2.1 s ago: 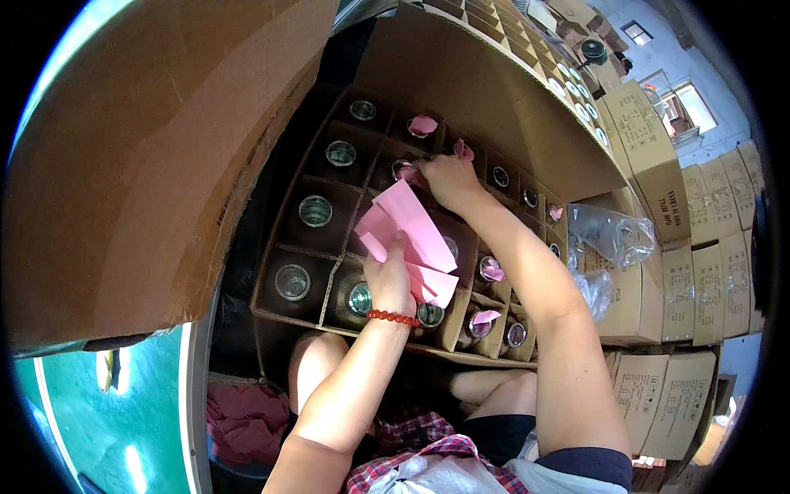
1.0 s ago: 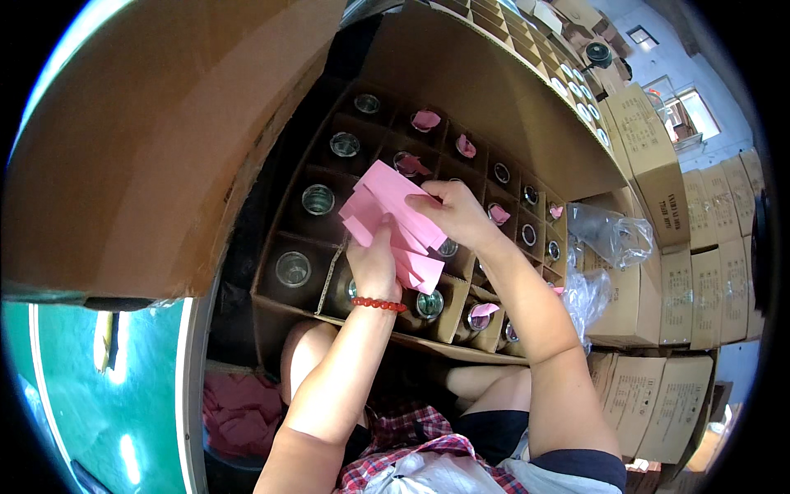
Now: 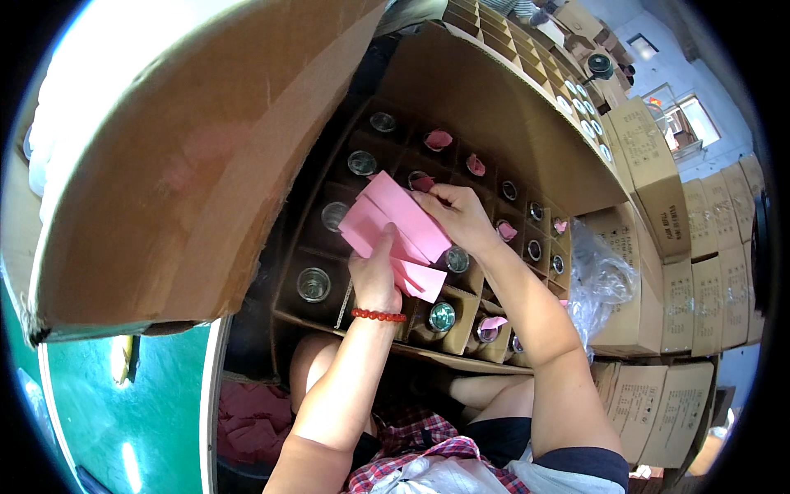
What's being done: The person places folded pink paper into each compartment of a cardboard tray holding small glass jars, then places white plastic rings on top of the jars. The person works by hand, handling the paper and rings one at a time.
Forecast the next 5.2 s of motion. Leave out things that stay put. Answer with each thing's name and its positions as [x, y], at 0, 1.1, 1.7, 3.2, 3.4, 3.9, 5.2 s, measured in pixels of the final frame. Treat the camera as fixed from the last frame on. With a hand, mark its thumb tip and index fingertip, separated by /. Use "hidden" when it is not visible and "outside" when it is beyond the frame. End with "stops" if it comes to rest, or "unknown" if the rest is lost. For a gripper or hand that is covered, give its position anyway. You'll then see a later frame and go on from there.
stack of pink paper slips: [390, 238] [396, 242] [379, 236] [384, 236] [383, 238] [391, 237] [380, 308]
pink paper slip: [410, 215] hidden [381, 119] [381, 120] [381, 120] hidden hidden
left hand: [390, 228]/[381, 220] [393, 235]/[386, 231] [369, 234]/[360, 227] [379, 233]/[372, 227] [378, 233]/[370, 229] [387, 232]/[380, 228] [377, 296]/[371, 285]
right hand: [420, 199]/[425, 211] [380, 121]/[380, 117] [376, 140]/[374, 138] [409, 149]/[425, 133] [392, 133]/[407, 116] [416, 202]/[405, 204] [426, 273]/[433, 248]

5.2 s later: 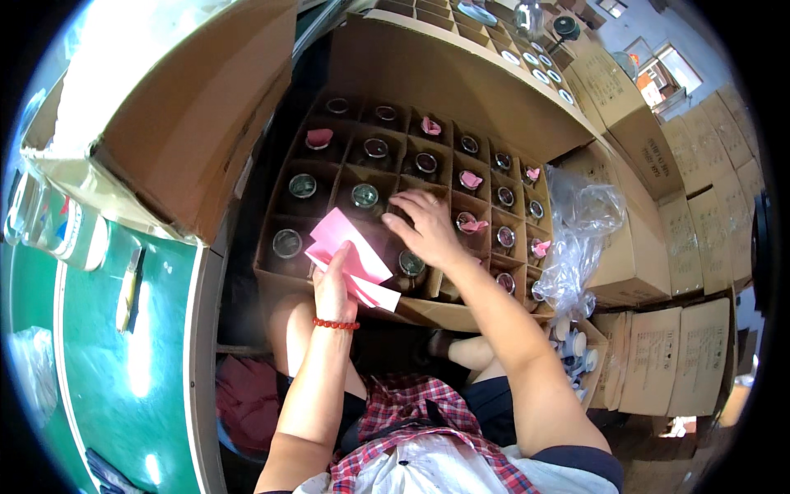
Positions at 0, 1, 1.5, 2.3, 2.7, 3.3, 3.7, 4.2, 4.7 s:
stack of pink paper slips: [351, 257] [332, 262] [338, 258] [333, 278] [339, 283] [334, 305] [336, 244] [350, 247] [346, 236]
pink paper slip: hidden hidden [360, 262] [409, 257] [411, 256] hidden hidden hidden hidden
left hand: [345, 244]/[341, 238] [302, 240]/[322, 229] [307, 234]/[331, 233] [321, 241]/[323, 251] [319, 239]/[328, 257] [361, 324]/[345, 296] [263, 404]/[246, 399] [261, 384]/[250, 380] [237, 365]/[228, 361]
right hand: [389, 220]/[397, 199] [373, 192]/[372, 184] [356, 274]/[364, 235] [425, 271]/[420, 264] [414, 262]/[417, 250] [371, 298]/[359, 287] [356, 242]/[347, 236] [371, 255]/[366, 246] [358, 242]/[352, 235]

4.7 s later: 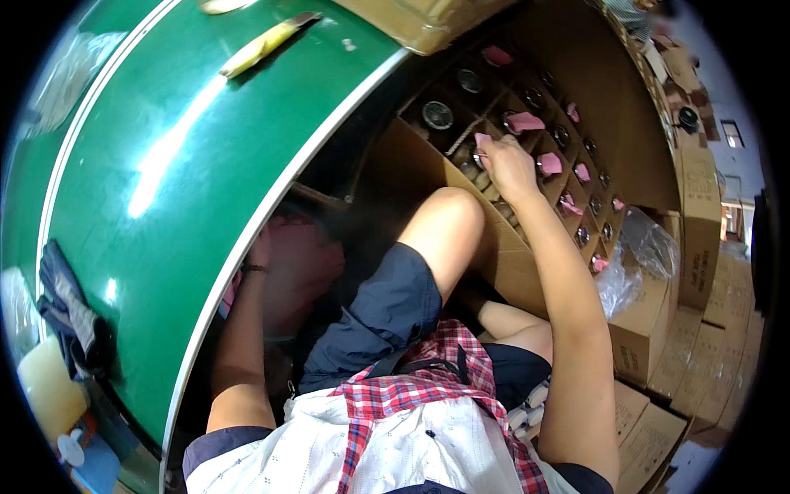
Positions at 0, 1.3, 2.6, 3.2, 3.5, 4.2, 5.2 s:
stack of pink paper slips: [483, 144] [483, 161] stops
clear plastic bag: [633, 262] [633, 262] [633, 262] [633, 262] [633, 262] [633, 262] [639, 278]
left hand: [268, 219]/[259, 211] [289, 240]/[286, 227] [431, 132]/[419, 121] [418, 121]/[413, 116] [413, 126]/[418, 118] [427, 150]/[430, 111] [488, 83]/[476, 55]
right hand: [485, 157]/[484, 148] [482, 158]/[492, 146] [457, 92]/[454, 86] [437, 98]/[437, 76] [456, 93]/[463, 71] [523, 162]/[538, 153] [602, 265]/[615, 258]

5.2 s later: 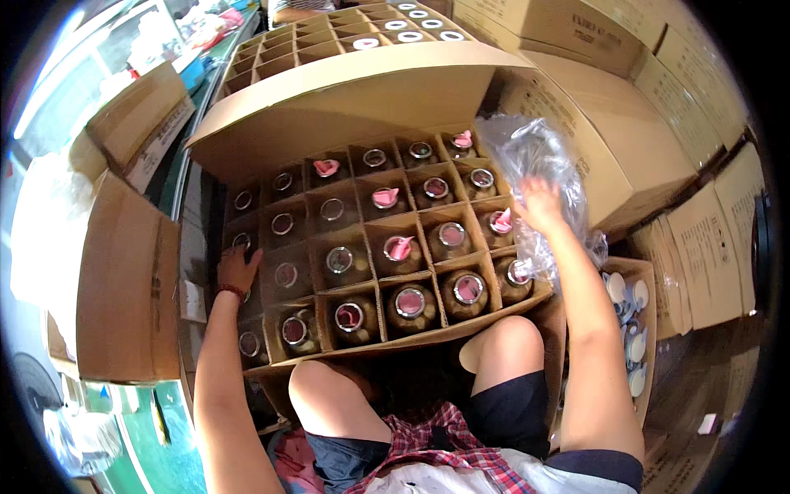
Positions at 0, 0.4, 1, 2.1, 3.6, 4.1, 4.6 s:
bunch of white plastic rings: hidden hidden hidden hidden hidden [32, 313] [116, 323]
left hand: [261, 254]/[239, 243] [278, 338]/[261, 303] [81, 310]/[70, 323] [94, 313]/[74, 300] [50, 332]/[37, 289] [34, 330]/[18, 305] [110, 343]/[102, 279]
right hand: [518, 205]/[522, 179] [502, 210]/[508, 206] [539, 214]/[534, 208] [500, 299]/[492, 294] [482, 323]/[474, 318] [479, 347]/[472, 339] [365, 379]/[347, 356]

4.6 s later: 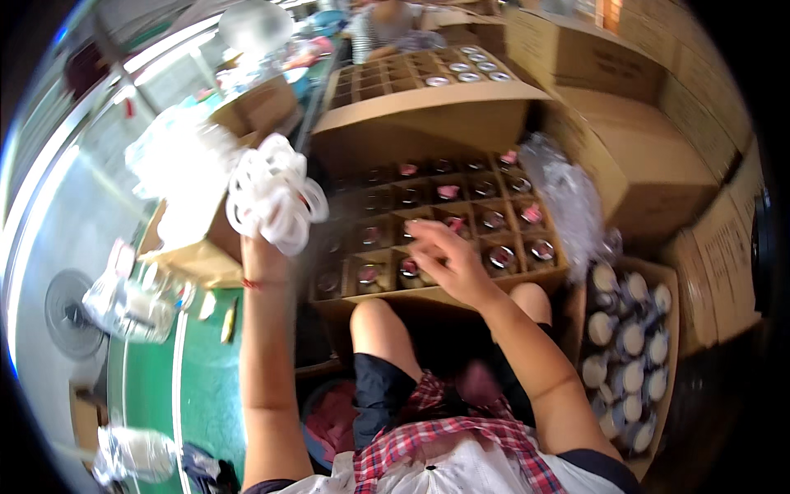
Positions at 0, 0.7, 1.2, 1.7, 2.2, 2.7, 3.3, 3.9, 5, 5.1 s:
bunch of white plastic rings: [274, 194] [449, 227] [439, 205] stops
white plastic ring: hidden [484, 197] [487, 198] [489, 184] [486, 191] [511, 154] [508, 162] stops
white plastic ring: hidden [482, 193] [480, 190] [480, 176] [478, 183] [464, 181] [464, 181] [464, 181] [500, 162] [503, 165]
left hand: [268, 199]/[271, 171] [446, 227]/[447, 218] [433, 201]/[436, 197] stops
right hand: [421, 255]/[413, 232] [495, 199]/[496, 198] [499, 197]/[494, 194] [490, 183]/[494, 185] [485, 201]/[494, 198] [515, 149]/[511, 153] [513, 170]/[512, 165] [518, 169]/[511, 166] [521, 174]/[520, 172] [523, 181]/[522, 179]

